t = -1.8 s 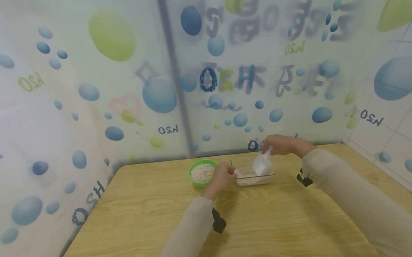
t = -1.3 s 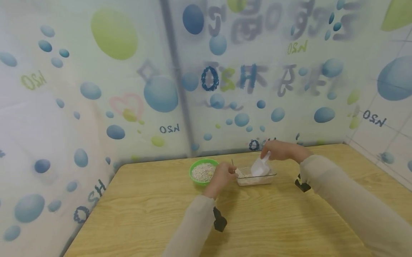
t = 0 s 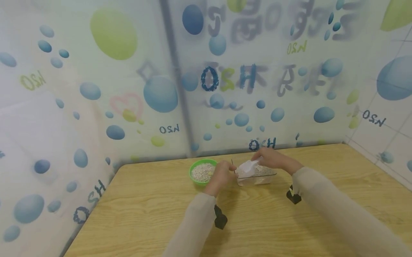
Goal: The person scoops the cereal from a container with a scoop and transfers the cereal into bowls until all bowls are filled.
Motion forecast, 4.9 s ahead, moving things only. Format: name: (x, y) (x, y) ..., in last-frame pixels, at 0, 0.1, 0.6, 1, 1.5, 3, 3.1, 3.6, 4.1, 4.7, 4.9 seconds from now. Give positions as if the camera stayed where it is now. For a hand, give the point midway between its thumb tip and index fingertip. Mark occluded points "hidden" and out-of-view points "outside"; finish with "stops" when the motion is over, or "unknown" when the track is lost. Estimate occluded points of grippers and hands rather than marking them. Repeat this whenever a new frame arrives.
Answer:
white plastic scoop: (248, 167) (247, 167) (247, 167) (248, 167) (250, 167) (227, 154) (225, 154) (220, 154) (216, 156) (212, 158) (212, 158)
left hand: (234, 173) (234, 173) (234, 173) (234, 173) (234, 173) (186, 167) (185, 170) (187, 173) stops
right hand: (252, 162) (251, 161) (250, 162) (253, 163) (258, 163) (234, 151) (232, 152) (225, 150) (221, 151) (217, 153) (217, 153)

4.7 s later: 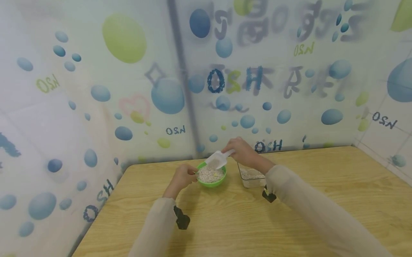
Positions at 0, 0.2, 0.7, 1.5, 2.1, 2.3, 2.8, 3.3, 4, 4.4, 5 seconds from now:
white plastic scoop: (218, 159) (218, 159) (225, 151) (261, 159) (271, 162) (272, 163) (270, 166) (267, 168) (254, 170) (252, 165) (252, 167)
left hand: (194, 174) (194, 174) (193, 173) (232, 170) (240, 173) stops
right hand: (222, 154) (223, 154) (231, 148) (265, 152) (271, 153) (271, 154) (268, 159) (265, 160) (259, 162) (255, 157) (254, 162)

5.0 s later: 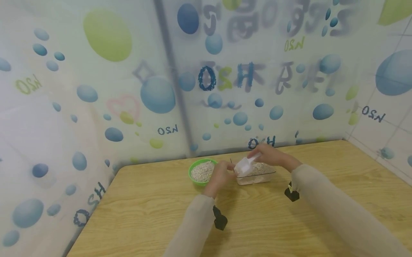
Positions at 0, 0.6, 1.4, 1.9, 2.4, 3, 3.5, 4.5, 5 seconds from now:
white plastic scoop: (245, 165) (248, 163) (240, 152) (218, 151) (207, 157) (210, 158) (215, 153) (256, 159) (257, 165)
left hand: (234, 171) (234, 172) (203, 160) (182, 167) (187, 171) stops
right hand: (248, 159) (255, 157) (248, 149) (225, 148) (212, 151) (213, 151) (220, 147) (262, 152) (263, 160)

